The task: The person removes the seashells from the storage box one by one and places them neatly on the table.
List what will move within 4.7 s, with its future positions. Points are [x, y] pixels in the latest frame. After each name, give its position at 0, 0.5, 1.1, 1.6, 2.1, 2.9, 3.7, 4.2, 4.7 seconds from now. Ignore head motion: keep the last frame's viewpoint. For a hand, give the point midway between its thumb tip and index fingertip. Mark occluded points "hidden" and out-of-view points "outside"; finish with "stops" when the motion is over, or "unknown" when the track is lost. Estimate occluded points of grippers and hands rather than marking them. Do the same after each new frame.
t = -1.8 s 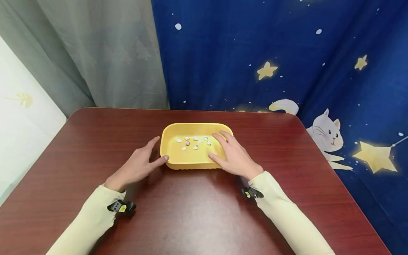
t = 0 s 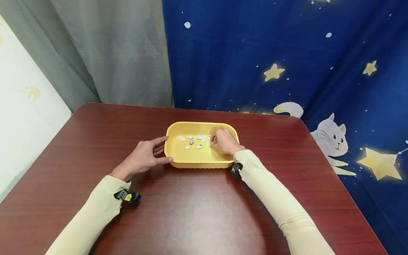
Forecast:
white-lilac seashell: [212, 143] [211, 144] [212, 144] [210, 148] [203, 157] [185, 179] [178, 183] stops
right hand: [207, 144] [207, 144] [208, 145] [206, 150] [198, 157] [180, 179] [174, 185] [178, 184] [190, 154]

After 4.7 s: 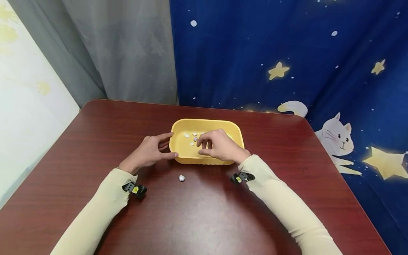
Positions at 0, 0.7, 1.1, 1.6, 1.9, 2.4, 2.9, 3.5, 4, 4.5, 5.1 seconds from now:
small white seashell: [194, 134] [194, 134] [194, 134] [194, 134] [194, 134] [194, 135] [196, 133] [197, 139] [196, 157] [193, 173] [191, 179]
right hand: [194, 150] [198, 133] [191, 134] [190, 136] [190, 137] [191, 135] [194, 133] [192, 141] [191, 158] [188, 176] [187, 182]

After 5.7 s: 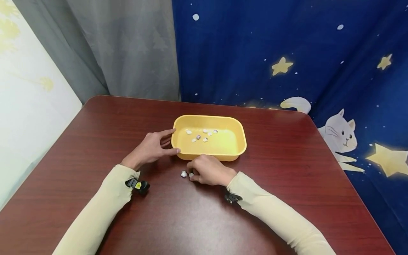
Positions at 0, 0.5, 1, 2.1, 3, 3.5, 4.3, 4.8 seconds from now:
purple seashell: [198, 137] [198, 137] [198, 137] [198, 137] [198, 137] [198, 136] [198, 132] [199, 128]
right hand: [187, 178] [187, 177] [189, 175] [197, 134] [191, 136] [194, 137] [193, 134] [195, 128]

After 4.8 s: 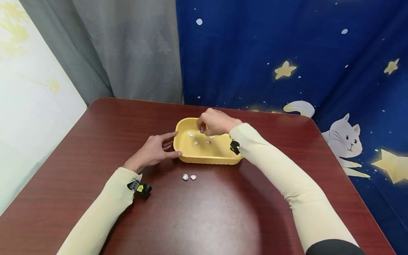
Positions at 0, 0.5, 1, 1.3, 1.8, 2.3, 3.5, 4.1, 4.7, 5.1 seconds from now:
purple seashell: [202, 131] [206, 137] [209, 154] [208, 165] [203, 175] stops
right hand: [198, 131] [203, 139] [205, 156] [203, 166] [200, 177] [200, 179] [202, 173] [204, 156] [205, 139] [204, 134]

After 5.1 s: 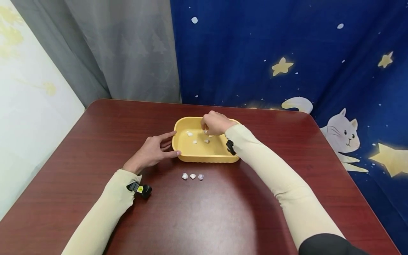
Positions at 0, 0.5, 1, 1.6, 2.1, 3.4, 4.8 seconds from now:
white seashell: hidden hidden [206, 132] [207, 130] [210, 132] [210, 164] [209, 176]
right hand: [202, 132] [204, 133] [201, 134] [202, 130] [206, 133] [207, 166] [206, 178]

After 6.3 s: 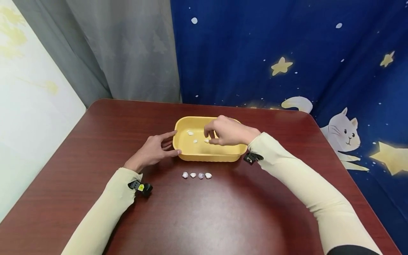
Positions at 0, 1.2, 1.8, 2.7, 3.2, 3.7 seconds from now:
white seashell with dark edge: [207, 140] hidden [206, 140] [218, 132] [230, 140] [230, 162]
right hand: [204, 142] [205, 141] [205, 140] [213, 133] [226, 143] [227, 165]

